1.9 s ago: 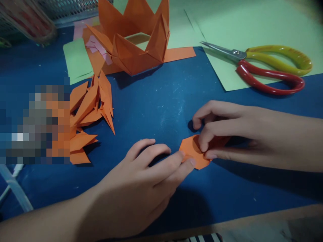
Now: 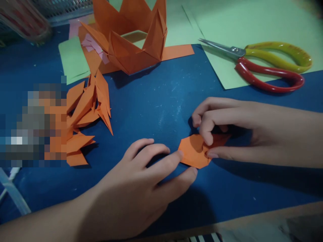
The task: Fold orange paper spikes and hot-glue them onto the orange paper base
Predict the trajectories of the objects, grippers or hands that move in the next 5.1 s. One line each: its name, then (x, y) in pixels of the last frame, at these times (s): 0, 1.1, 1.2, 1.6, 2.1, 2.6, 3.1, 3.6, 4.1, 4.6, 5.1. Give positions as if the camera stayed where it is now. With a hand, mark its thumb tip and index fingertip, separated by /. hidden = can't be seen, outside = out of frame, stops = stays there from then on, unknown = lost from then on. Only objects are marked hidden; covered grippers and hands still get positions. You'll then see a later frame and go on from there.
orange paper spike: (198, 149) (197, 147) (198, 147) (198, 150) (198, 146) (196, 155) (194, 161) (180, 156) (191, 158) (178, 157) (186, 159)
left hand: (165, 180)/(195, 173) (168, 184)/(184, 170) (169, 185)/(186, 168) (173, 183)/(185, 165) (170, 185)/(186, 163) (172, 187)/(182, 165) (171, 182)/(176, 164) (169, 185)/(180, 164) (171, 183)/(178, 163) (169, 187)/(176, 170) (173, 183)/(176, 165)

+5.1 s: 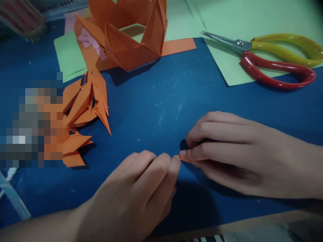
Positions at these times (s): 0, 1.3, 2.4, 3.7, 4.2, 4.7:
orange paper spike: (187, 161) (213, 159) (213, 158) (199, 156) (191, 155) (192, 151)
left hand: (173, 185)/(177, 166) (172, 192)/(190, 167) (170, 191)/(193, 165) (171, 182)/(183, 166) (173, 171)/(174, 175) (180, 165)/(172, 169)
right hand: (196, 161)/(190, 164) (221, 146)/(200, 158) (229, 144)/(211, 154) (219, 172)/(207, 158) (219, 171)/(216, 179) (205, 170)/(202, 174)

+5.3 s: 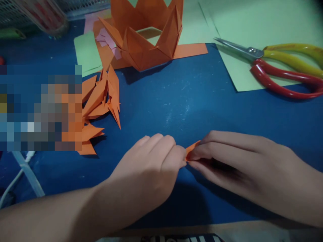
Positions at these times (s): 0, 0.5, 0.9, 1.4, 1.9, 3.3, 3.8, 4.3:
orange paper spike: (192, 149) (190, 152) (193, 152) (192, 152) (191, 156) (196, 152) (195, 151) (182, 155)
left hand: (178, 158)/(173, 165) (180, 154)/(169, 160) (177, 152)/(179, 157) (180, 166)/(183, 169) (192, 210)/(194, 179) (191, 210)/(194, 177) (182, 211)/(194, 178) (183, 205)/(192, 177)
right hand: (196, 162)/(197, 164) (195, 157)/(206, 163) (199, 155)/(209, 159) (202, 154)/(199, 160) (201, 152)/(183, 156) (207, 150)/(200, 152) (196, 148)/(184, 140) (193, 152)/(182, 151)

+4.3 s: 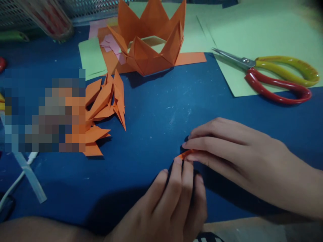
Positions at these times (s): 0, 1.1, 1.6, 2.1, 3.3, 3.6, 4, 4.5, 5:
orange paper spike: (187, 155) (188, 157) (186, 158) (184, 158) (195, 160) (197, 160) (215, 160) (208, 161) (209, 160)
left hand: (190, 203)/(196, 177) (186, 206)/(197, 176) (186, 207)/(196, 177) (190, 210)/(195, 180) (187, 206)/(195, 177) (187, 210)/(197, 180) (187, 211)/(198, 179) (181, 226)/(198, 180) (175, 225)/(196, 182)
right hand: (199, 151)/(186, 151) (194, 153)/(197, 162) (203, 160)/(192, 163) (221, 169)/(193, 169) (222, 160)/(192, 164) (224, 160)/(191, 159) (232, 154)/(206, 155) (246, 160)/(211, 166) (231, 169)/(210, 158)

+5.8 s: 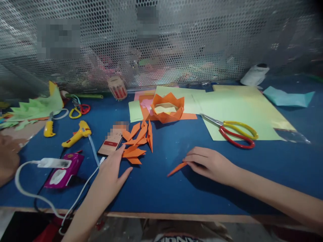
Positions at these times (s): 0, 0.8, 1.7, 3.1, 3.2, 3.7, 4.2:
orange paper spike: (179, 168) (151, 161) (187, 138) hidden hidden hidden hidden
bunch of orange paper spikes: (132, 155) (143, 160) (180, 150) (209, 142) (209, 141) (210, 142) (221, 146)
orange paper spike: (142, 134) (142, 134) (142, 134) (142, 134) (142, 134) (137, 130) (135, 130)
left hand: (130, 164)/(125, 146) (147, 156)/(147, 152) (189, 159)/(182, 140) (206, 140)/(195, 120) (192, 141)/(191, 125) (139, 140)/(137, 134) (133, 137)/(130, 129)
right hand: (191, 163)/(185, 165) (154, 155)/(152, 147) (188, 149)/(182, 140) (208, 130)/(203, 127) (210, 130)/(206, 128) (206, 129)/(203, 128) (177, 118)/(173, 117)

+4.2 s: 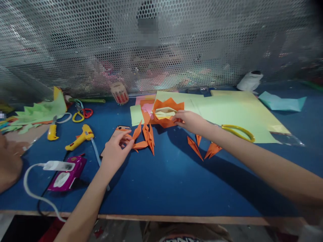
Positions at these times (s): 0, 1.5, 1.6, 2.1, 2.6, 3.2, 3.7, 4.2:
orange paper crown base: (168, 114) (184, 134) (191, 135) stops
orange paper spike: (136, 133) (134, 130) (136, 131) (173, 131) (190, 113) (184, 119) (190, 117) (196, 106)
left hand: (135, 140)/(132, 133) (144, 142)/(142, 142) (146, 142)/(144, 142) (179, 148)/(176, 149) (191, 128)/(189, 130) (183, 132)/(180, 135) (177, 125)/(178, 130) (189, 124)/(180, 132)
right hand: (177, 122)/(172, 121) (192, 148)/(186, 144) (191, 147)/(186, 142) (179, 144)/(176, 142) (186, 124)/(186, 128) (181, 127)/(175, 128) (181, 124)/(179, 124) (186, 122)/(184, 121)

